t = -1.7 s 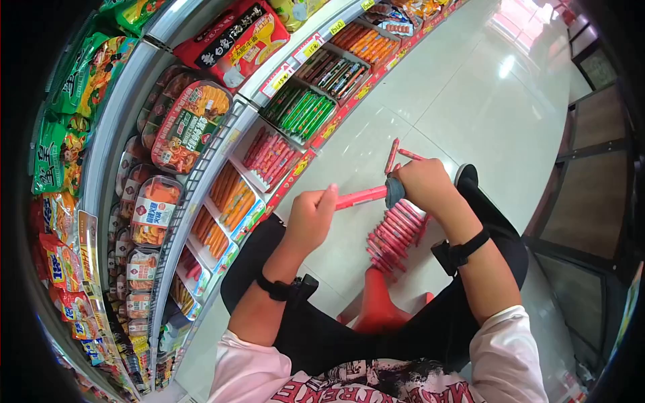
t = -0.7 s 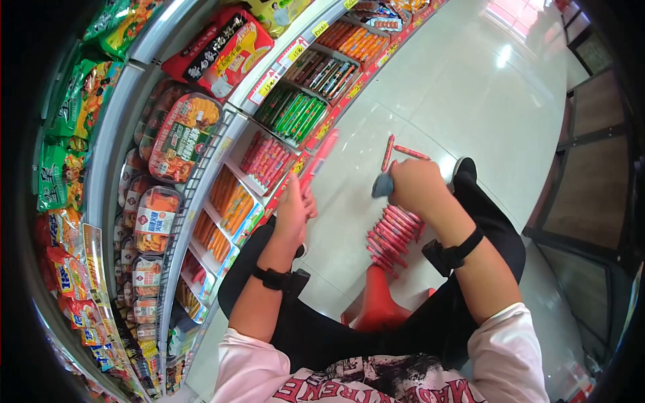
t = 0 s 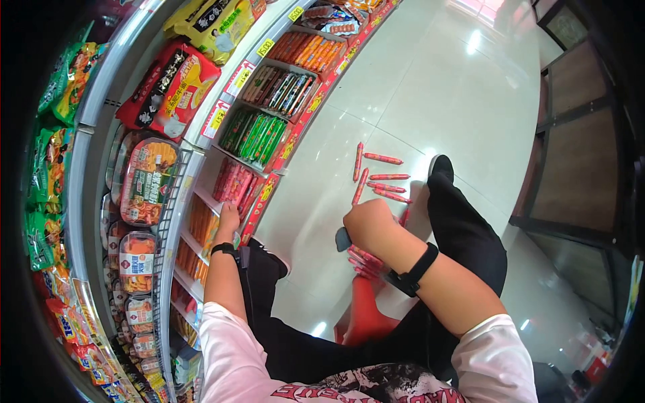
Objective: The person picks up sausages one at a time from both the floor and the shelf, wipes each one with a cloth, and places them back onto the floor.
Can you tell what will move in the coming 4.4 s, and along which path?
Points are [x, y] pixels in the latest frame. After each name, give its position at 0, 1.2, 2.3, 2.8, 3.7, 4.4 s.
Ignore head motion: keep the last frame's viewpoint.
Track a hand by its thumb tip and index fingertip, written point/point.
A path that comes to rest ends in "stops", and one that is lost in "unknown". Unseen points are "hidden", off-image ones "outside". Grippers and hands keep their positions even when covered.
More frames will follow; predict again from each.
dark grey cloth: [343, 239] [318, 252] [321, 258] [367, 267] [347, 260] [303, 210]
left hand: [233, 200]/[235, 205] [258, 203]/[246, 194] [266, 204]/[250, 190] [356, 261]/[353, 254] [352, 257]/[349, 239] [293, 221]/[297, 193]
right hand: [361, 232]/[360, 232] [334, 244]/[334, 245] [338, 250]/[337, 251] [381, 257]/[381, 259] [359, 252]/[360, 252] [300, 223]/[297, 192]

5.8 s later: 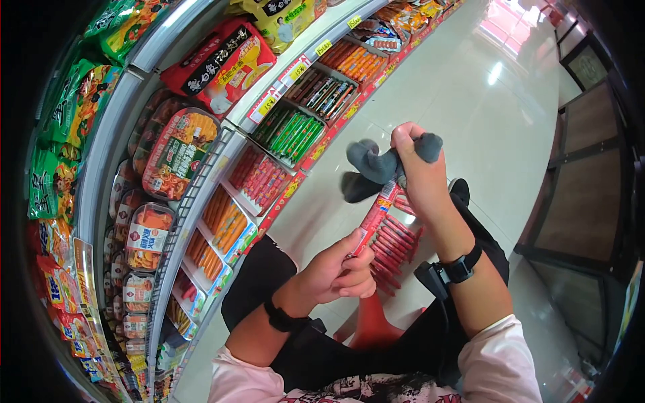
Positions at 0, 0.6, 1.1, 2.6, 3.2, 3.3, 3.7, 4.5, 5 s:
dark grey cloth: [378, 166] [353, 223] [345, 218] [374, 187] [409, 174] [403, 181] [381, 189] [376, 179] [374, 184]
red wrapped sausage: [375, 217] [323, 212] [332, 196] [380, 215] [368, 211] [366, 213] [367, 216] [331, 209] [268, 197]
left hand: [353, 227]/[344, 266] [308, 196]/[314, 226] [320, 202]/[325, 224] [376, 230]/[371, 253] [339, 214]/[334, 250] [338, 215]/[334, 249] [345, 217]/[346, 250] [313, 218]/[318, 241] [264, 209]/[269, 215]
right hand: [396, 127]/[393, 144] [346, 226]/[338, 204] [327, 220]/[327, 206] [399, 144]/[391, 153] [390, 163]/[390, 177] [388, 172]/[389, 184] [384, 182]/[391, 184] [386, 178]/[387, 172] [388, 186]/[388, 180]

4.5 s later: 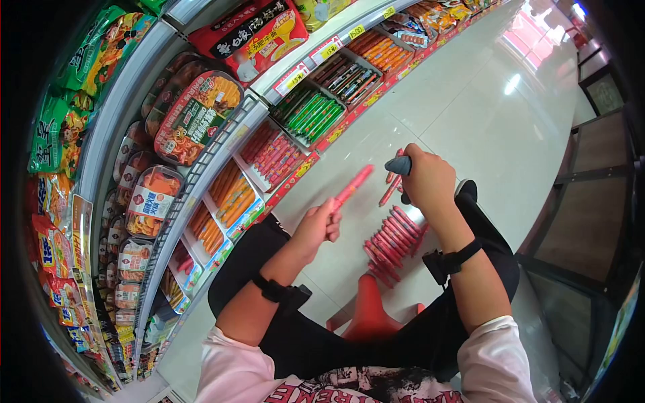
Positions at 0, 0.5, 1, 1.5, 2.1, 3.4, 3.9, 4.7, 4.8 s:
dark grey cloth: [398, 165] [397, 170] [390, 202] [377, 217] [374, 228] [410, 242] [410, 245] [376, 213] [387, 202]
red wrapped sausage: [350, 189] [281, 174] hidden hidden hidden hidden hidden hidden hidden
red wrapped sausage: hidden hidden hidden hidden hidden hidden hidden [366, 187] [376, 171]
left hand: [331, 196]/[333, 221] [275, 185]/[280, 191] [270, 176]/[264, 170] [301, 176]/[287, 163] [299, 175]/[285, 161] [371, 251]/[366, 249] [369, 260]/[370, 257] [369, 195]/[375, 192] [377, 190]/[387, 186]
right hand: [408, 166]/[410, 160] [410, 173]/[410, 168] [407, 202]/[404, 194] [396, 215]/[392, 206] [395, 224]/[390, 220] [419, 241]/[424, 232] [420, 244]/[425, 235] [384, 218]/[382, 202] [383, 204]/[386, 188]

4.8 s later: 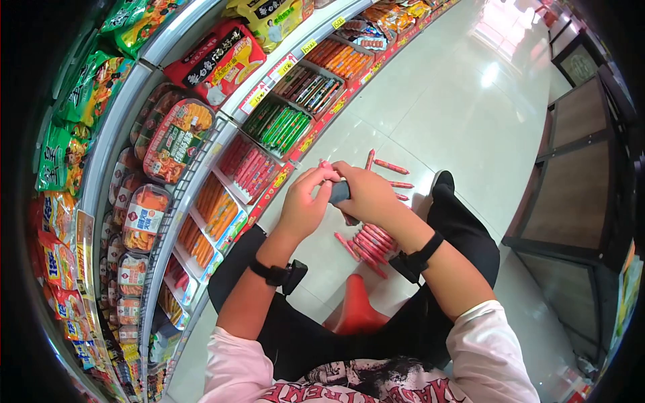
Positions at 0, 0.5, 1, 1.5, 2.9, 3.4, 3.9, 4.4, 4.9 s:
dark grey cloth: [341, 193] [318, 231] [316, 256] [317, 258] [323, 189] [324, 170] [321, 191] [327, 186] [355, 172]
red wrapped sausage: [326, 167] [307, 216] [302, 245] [303, 249] [300, 165] [300, 176] [300, 181] [300, 175] [313, 165]
left hand: [328, 183]/[337, 179] [245, 289]/[276, 286] [175, 371]/outside [170, 369]/outside [301, 166]/[301, 159] [304, 167]/[300, 176] [309, 177]/[306, 183] [280, 160]/[282, 167] [287, 157]/[296, 176]
right hand: [336, 196]/[339, 181] [327, 232]/[325, 221] [330, 250]/[322, 243] [330, 251]/[322, 246] [312, 188]/[314, 168] [314, 194]/[319, 164] [313, 208]/[309, 180] [314, 197]/[331, 183] [370, 128]/[349, 151]

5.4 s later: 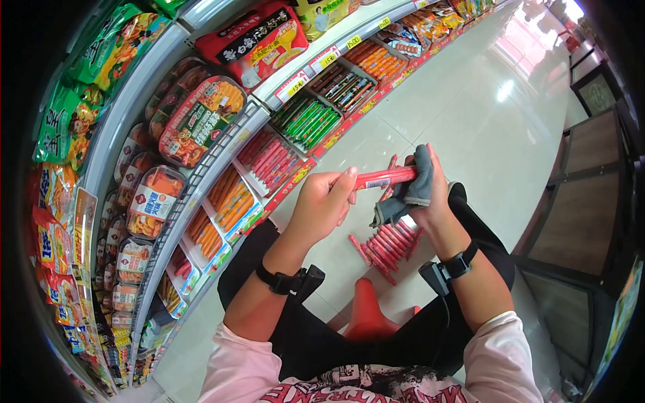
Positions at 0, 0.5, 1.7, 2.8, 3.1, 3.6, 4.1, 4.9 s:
dark grey cloth: [413, 187] [425, 199] [382, 231] [400, 224] [404, 222] [393, 232] [367, 229] [387, 214]
red wrapped sausage: [381, 178] [406, 196] [375, 216] [381, 210] [387, 209] [371, 212] [342, 221] [363, 227]
left hand: [354, 170]/[349, 204] [373, 201]/[366, 228] [361, 222]/[360, 230] [350, 201]/[347, 229] [357, 206]/[354, 234] [332, 193]/[340, 213] [328, 194]/[345, 203] [360, 208]/[372, 212]
right hand: [430, 144]/[410, 155] [452, 156]/[430, 166] [368, 240]/[376, 233] [426, 176]/[407, 189] [426, 170]/[412, 188] [404, 183]/[394, 205] [361, 219]/[366, 212] [380, 203]/[382, 196]

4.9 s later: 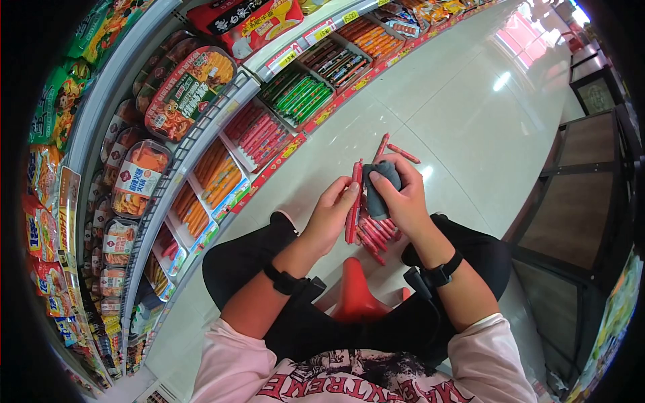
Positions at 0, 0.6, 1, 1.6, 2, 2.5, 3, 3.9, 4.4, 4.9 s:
dark grey cloth: [380, 187] [385, 183] [387, 182] [378, 190] [379, 190] [368, 201] [370, 198] [363, 213] [370, 199] [373, 200]
red wrapped sausage: [354, 201] [354, 200] [358, 184] [348, 204] [354, 182] [344, 196] [345, 196] [339, 197] [344, 184] [335, 171]
left hand: [352, 181]/[364, 186] [350, 183]/[358, 192] [358, 186]/[351, 188] [349, 185]/[351, 185] [355, 188]/[361, 177] [345, 179]/[350, 165] [344, 178]/[347, 173] [338, 175]/[349, 174] [350, 185]/[352, 175] [328, 170]/[333, 159]
right hand: [372, 176]/[375, 169] [375, 178]/[378, 168] [374, 178]/[378, 169] [371, 186]/[371, 175] [373, 186]/[372, 173] [363, 200]/[360, 185] [362, 199]/[360, 186] [350, 211]/[352, 203] [362, 202]/[366, 192] [361, 195]/[366, 186]

